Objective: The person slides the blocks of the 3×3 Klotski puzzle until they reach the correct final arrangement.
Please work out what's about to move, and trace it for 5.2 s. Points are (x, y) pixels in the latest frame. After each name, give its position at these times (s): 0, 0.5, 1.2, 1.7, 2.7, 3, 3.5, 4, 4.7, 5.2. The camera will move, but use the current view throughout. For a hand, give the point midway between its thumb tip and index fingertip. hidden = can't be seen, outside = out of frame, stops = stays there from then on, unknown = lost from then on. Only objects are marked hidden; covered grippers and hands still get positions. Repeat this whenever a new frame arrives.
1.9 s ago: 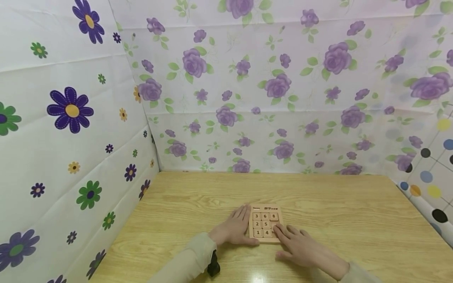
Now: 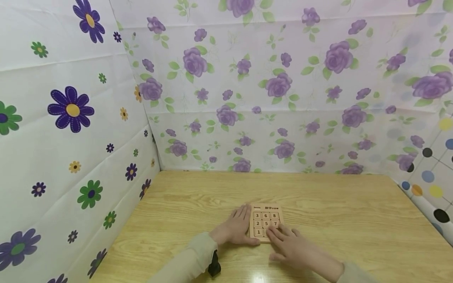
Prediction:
wooden number 4 tile: (268, 232) (269, 232) (270, 232) (274, 233) (276, 233) hidden hidden hidden hidden (277, 232)
wooden number 1 tile: (258, 232) (258, 232) (258, 232) (258, 232) (258, 232) (258, 232) (259, 232) (260, 232) (265, 233) (268, 232)

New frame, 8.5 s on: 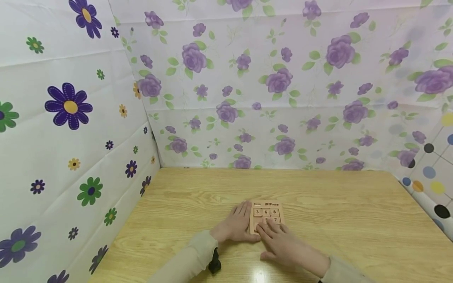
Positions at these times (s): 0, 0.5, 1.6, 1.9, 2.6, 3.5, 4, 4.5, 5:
right hand: (254, 238) (255, 241) (255, 231) (255, 227) (253, 222) (253, 227) (253, 229) unknown

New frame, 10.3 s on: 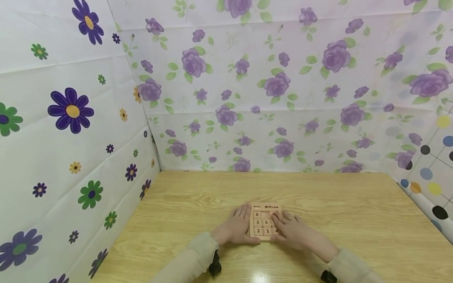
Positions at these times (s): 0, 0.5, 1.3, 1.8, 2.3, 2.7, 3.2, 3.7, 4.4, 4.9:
right hand: (268, 223) (261, 223) (259, 224) (267, 227) (269, 233) (269, 232) (268, 227) (268, 225) (268, 223) (270, 230)

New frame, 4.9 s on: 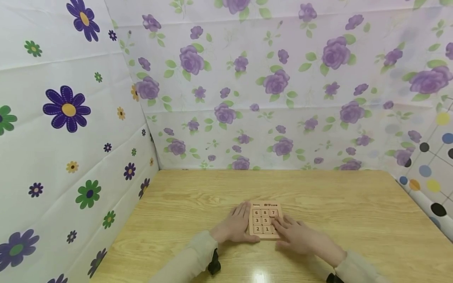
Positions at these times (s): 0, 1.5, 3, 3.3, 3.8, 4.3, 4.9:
right hand: (269, 228) (269, 235) (268, 229) (268, 229) (267, 231) (263, 239) (265, 240)

